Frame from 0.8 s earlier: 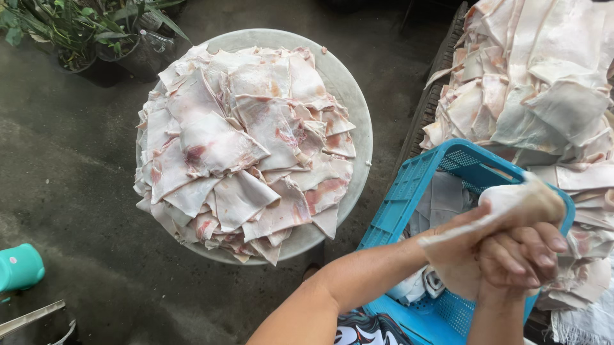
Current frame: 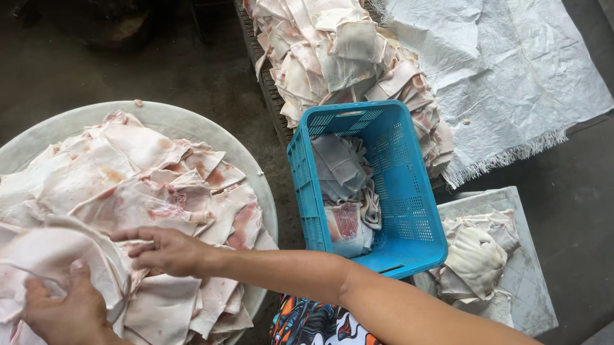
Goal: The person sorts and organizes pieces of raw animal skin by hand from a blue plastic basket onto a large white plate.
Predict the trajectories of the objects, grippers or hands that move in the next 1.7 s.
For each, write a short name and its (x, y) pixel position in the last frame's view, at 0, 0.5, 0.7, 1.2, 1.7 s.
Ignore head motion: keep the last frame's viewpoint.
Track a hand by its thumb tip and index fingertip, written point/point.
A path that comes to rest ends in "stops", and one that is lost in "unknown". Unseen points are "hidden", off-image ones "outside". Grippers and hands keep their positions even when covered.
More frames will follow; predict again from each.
folded pale pink skin piece: (336, 165) (336, 165) (323, 148) (362, 157) (363, 138)
left hand: (88, 257)/(60, 262) (254, 167)/(255, 160) (315, 160)/(315, 156) (345, 148)/(347, 155) (359, 130)/(359, 128)
right hand: (136, 262)/(112, 240) (331, 140)/(331, 136) (324, 158)/(342, 148) (361, 160)/(353, 158) (367, 151)/(357, 148)

